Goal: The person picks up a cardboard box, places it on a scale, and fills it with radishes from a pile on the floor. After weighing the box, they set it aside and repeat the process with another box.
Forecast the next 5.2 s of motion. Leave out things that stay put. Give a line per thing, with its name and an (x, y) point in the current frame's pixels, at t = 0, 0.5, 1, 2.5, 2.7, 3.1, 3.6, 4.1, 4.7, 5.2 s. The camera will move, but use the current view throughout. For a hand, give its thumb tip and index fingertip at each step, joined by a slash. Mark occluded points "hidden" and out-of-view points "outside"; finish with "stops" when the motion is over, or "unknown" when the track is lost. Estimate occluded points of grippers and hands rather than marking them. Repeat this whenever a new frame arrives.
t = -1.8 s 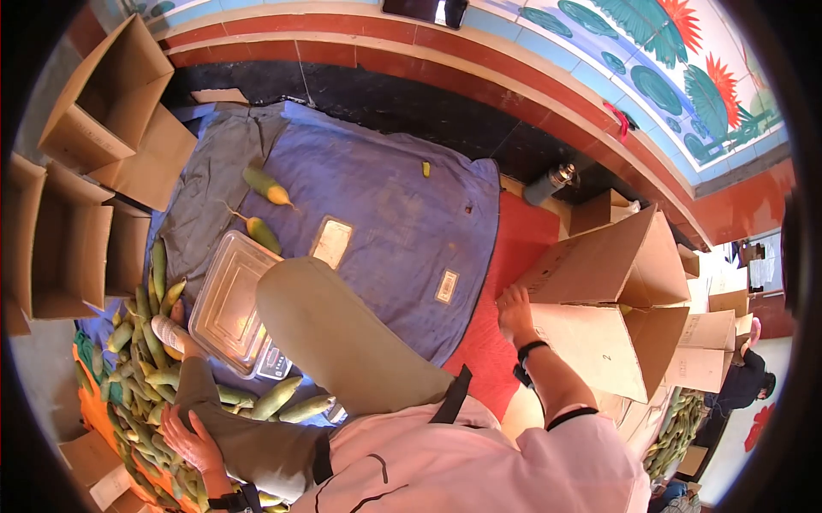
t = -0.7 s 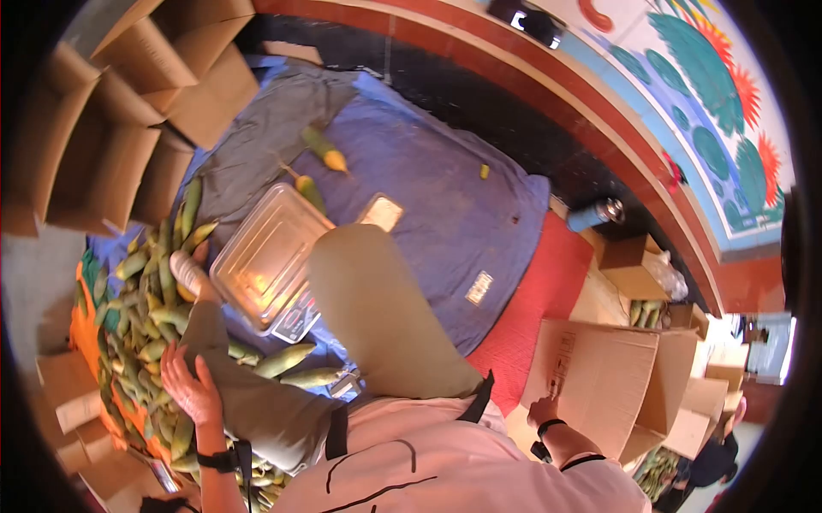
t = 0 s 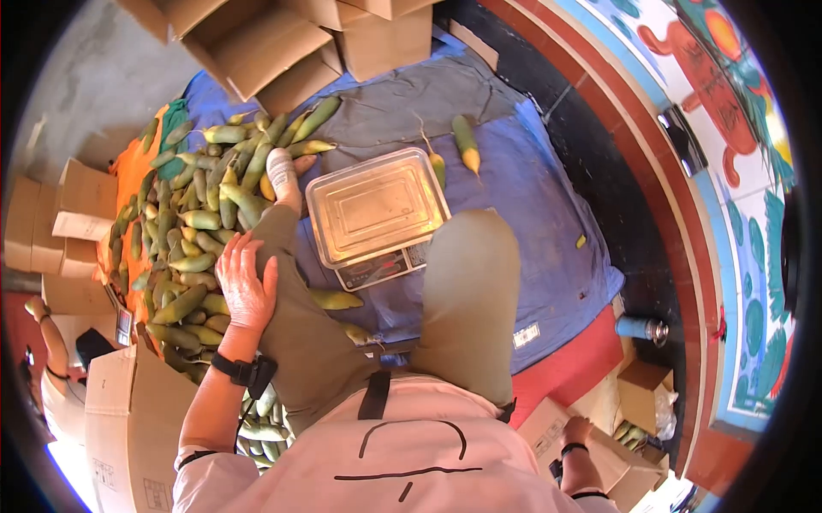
plump green radish: (334, 300) (334, 300) (334, 300) (334, 300) (334, 300) (334, 300) (334, 300) (246, 286) (240, 289) (240, 289)
green radish with pale tip: (353, 333) (353, 333) (353, 333) (353, 333) (353, 333) (353, 333) (353, 333) (353, 333) (276, 292) (251, 283)
left hand: (271, 258)/(258, 242) (267, 265)/(250, 247) (260, 271)/(239, 253) (237, 273)/(226, 261) (237, 279)/(229, 273) (307, 314)/(297, 294) (315, 298)/(314, 293) (256, 313)/(236, 302) (295, 307)/(272, 290) (239, 300)/(220, 284)
right hand: (569, 425)/(572, 424) (551, 377)/(557, 375) (532, 284)/(533, 276) (504, 244)/(504, 222) (494, 238)/(491, 211) (508, 238)/(509, 214) unknown

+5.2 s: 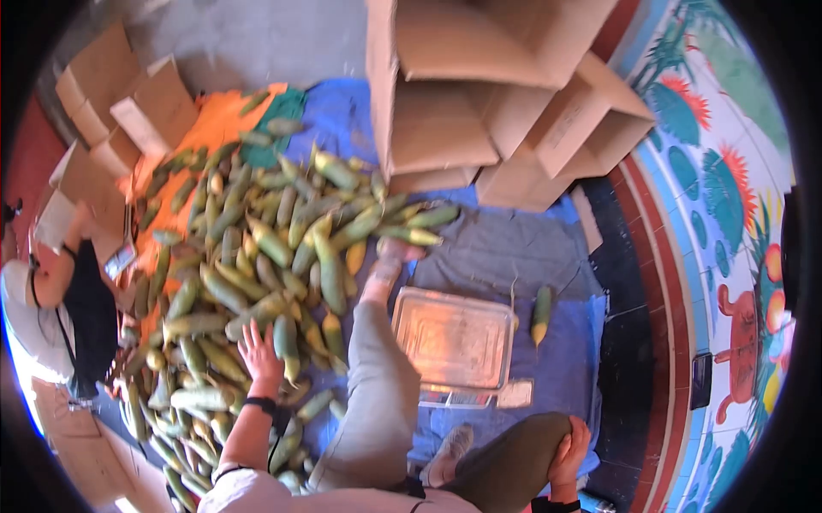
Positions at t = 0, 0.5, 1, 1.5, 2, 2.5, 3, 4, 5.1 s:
open cardboard box marked 2: (488, 38) (488, 38) (488, 38) outside outside outside (700, 311) (601, 330) (485, 298)
left hand: (280, 357)/(268, 331) (310, 328)/(300, 316) (366, 206)/(347, 171) (410, 19)/(383, 14) outside unknown
right hand: (569, 436)/(575, 420) (567, 441)/(576, 425) (573, 447)/(583, 429) (573, 443)/(584, 425) (567, 439)/(578, 423) (567, 440)/(581, 423) (599, 498)/(661, 434) (600, 484)/(629, 436) outside

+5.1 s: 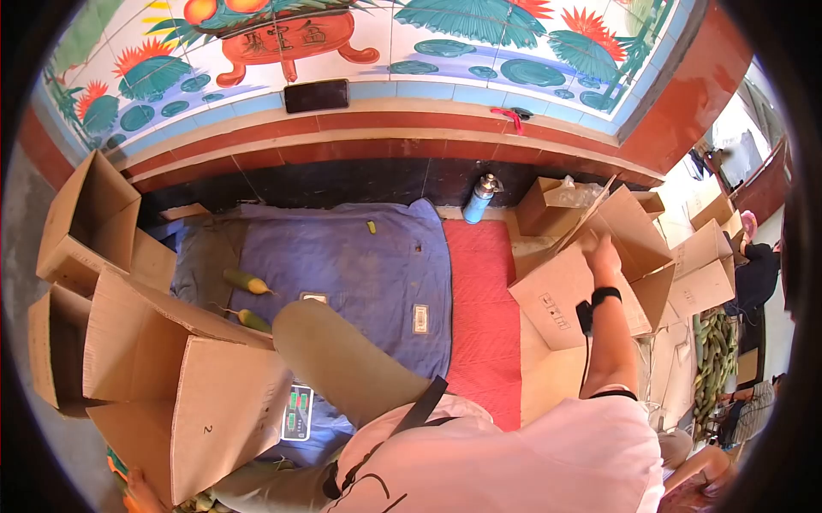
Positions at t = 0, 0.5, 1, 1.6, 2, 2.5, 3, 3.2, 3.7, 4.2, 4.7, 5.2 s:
open cardboard box marked 2: (595, 273) (504, 288) (374, 294) (169, 434) (27, 219) hidden hidden (26, 280) (21, 306) (19, 298) stops
open cardboard box marked 2: (180, 385) (179, 387) (165, 383) (155, 394) (156, 395) (150, 406) (150, 406) (150, 406) (150, 406) (161, 387) stops
left hand: (135, 463)/(138, 458) (135, 471)/(139, 463) (140, 479)/(143, 466) (163, 497)/(164, 480) (197, 497)/(190, 486) (207, 499)/(195, 491) (207, 502)/(194, 497) (203, 500)/(191, 495) (214, 493)/(211, 493) (216, 485)/(200, 481) (223, 476)/(212, 472) (224, 496)/(198, 499)
right hand: (585, 246)/(599, 237) (501, 257)/(511, 245) (409, 326)/(412, 313) (405, 316)/(412, 267) (195, 46)/outside unknown

